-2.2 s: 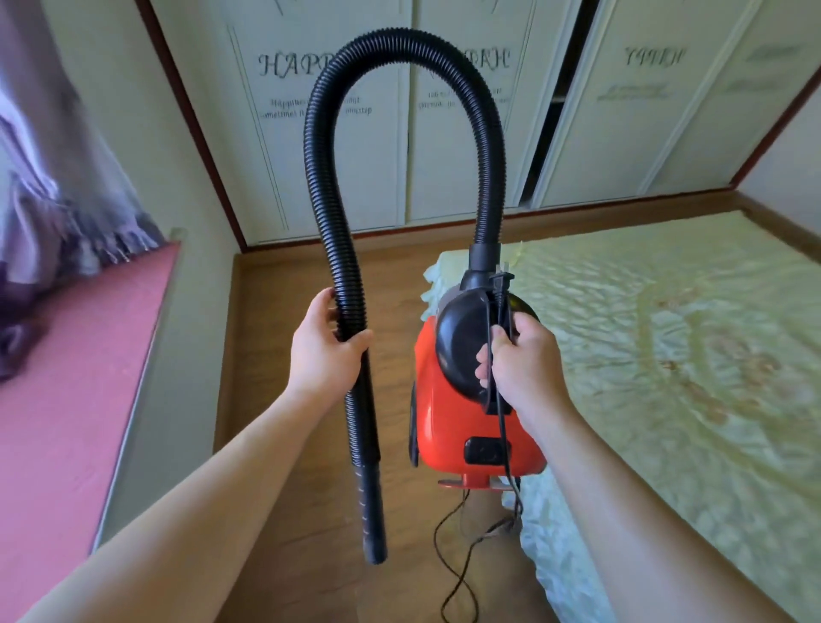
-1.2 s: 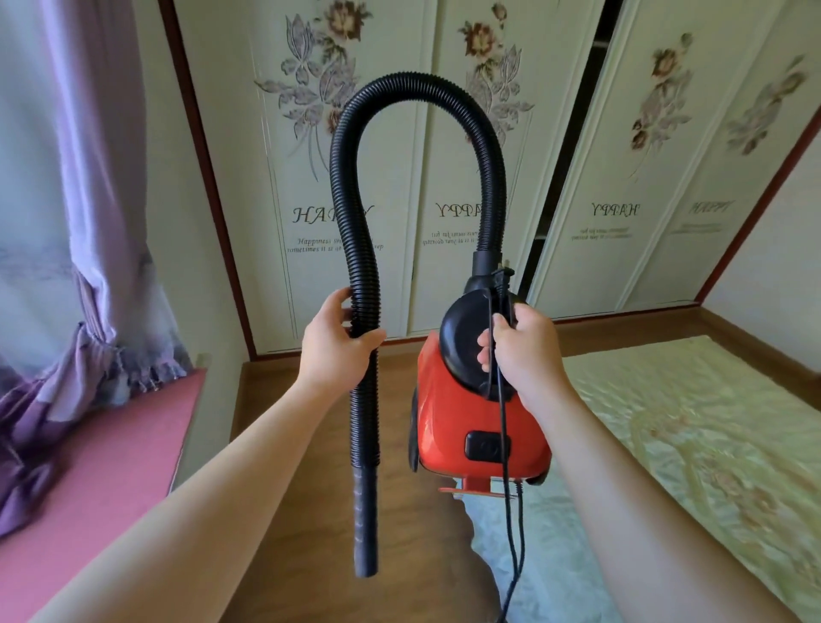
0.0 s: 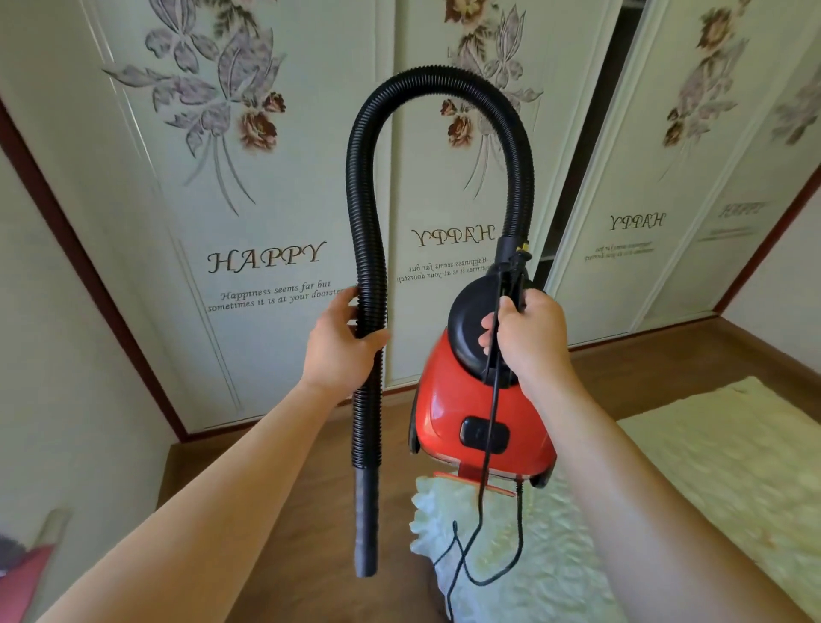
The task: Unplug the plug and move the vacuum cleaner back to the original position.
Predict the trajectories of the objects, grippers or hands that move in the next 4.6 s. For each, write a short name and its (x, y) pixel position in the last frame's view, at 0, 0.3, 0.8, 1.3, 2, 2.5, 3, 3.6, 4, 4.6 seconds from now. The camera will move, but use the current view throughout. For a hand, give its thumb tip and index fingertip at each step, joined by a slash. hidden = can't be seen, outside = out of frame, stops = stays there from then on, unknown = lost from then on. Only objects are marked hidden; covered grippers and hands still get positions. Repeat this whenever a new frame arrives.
red and black vacuum cleaner with hose: (482, 379) (456, 320) (464, 268) (501, 229) (561, 224) (654, 218) (708, 215) (786, 214) outside outside
left hand: (384, 329)/(363, 284) (384, 278)/(372, 245) (423, 236)/(420, 210) (472, 203)/(470, 183) (549, 200)/(554, 183) (636, 197)/(641, 180) (693, 196)/(701, 180) (769, 194)/(777, 179) (820, 196)/outside outside
right hand: (509, 298)/(495, 304) (485, 261)/(477, 263) (492, 221)/(484, 218) (527, 192)/(525, 190) (595, 197)/(588, 199) (688, 193)/(681, 195) (745, 193)/(738, 195) outside/(815, 193) outside outside

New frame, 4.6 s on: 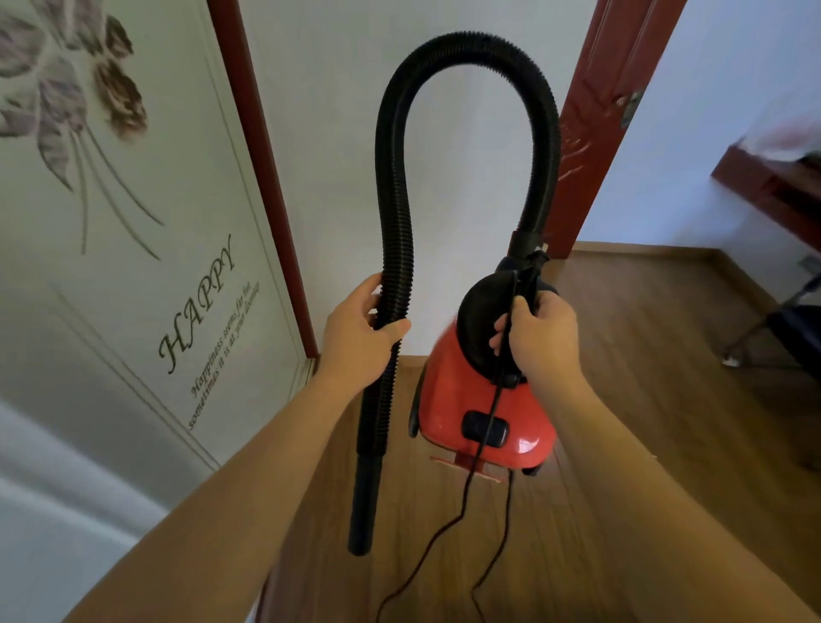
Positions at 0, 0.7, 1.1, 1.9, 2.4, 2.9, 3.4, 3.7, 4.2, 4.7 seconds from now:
red and black vacuum cleaner with hose: (488, 376) (494, 239) (477, 213) (451, 183) (457, 210) (429, 253) (364, 275) (347, 312) (342, 381) (345, 398)
left hand: (406, 320)/(388, 268) (431, 216)/(407, 186) (415, 197)/(390, 173) (399, 181)/(369, 166) (430, 237)/(404, 237) (418, 298)/(402, 310) (366, 313)/(355, 331) (353, 350)/(348, 373) (356, 412)/(356, 434) (364, 423)/(367, 443)
right hand: (523, 299)/(507, 303) (501, 185)/(491, 186) (476, 168)/(468, 174) (434, 144)/(431, 148) (428, 180)/(430, 186) (401, 234)/(413, 237) (339, 269)/(347, 269) (326, 312)/(330, 316) (327, 386)/(328, 393) (333, 405)/(336, 409)

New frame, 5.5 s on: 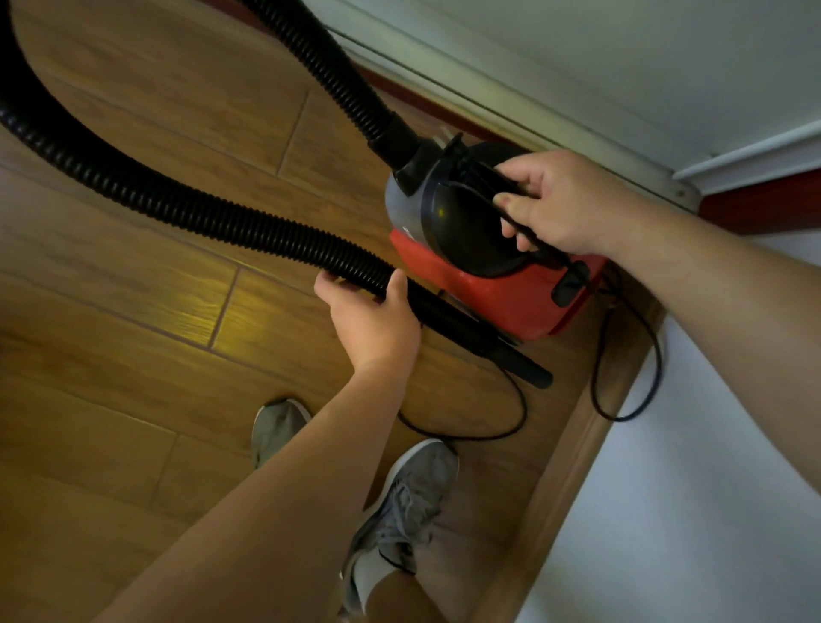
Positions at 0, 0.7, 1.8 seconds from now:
left hand: (395, 275)/(336, 263) (388, 304)/(346, 299) (317, 364)/(231, 359)
right hand: (498, 195)/(478, 206) (509, 190)/(503, 199) (486, 227)/(511, 167)

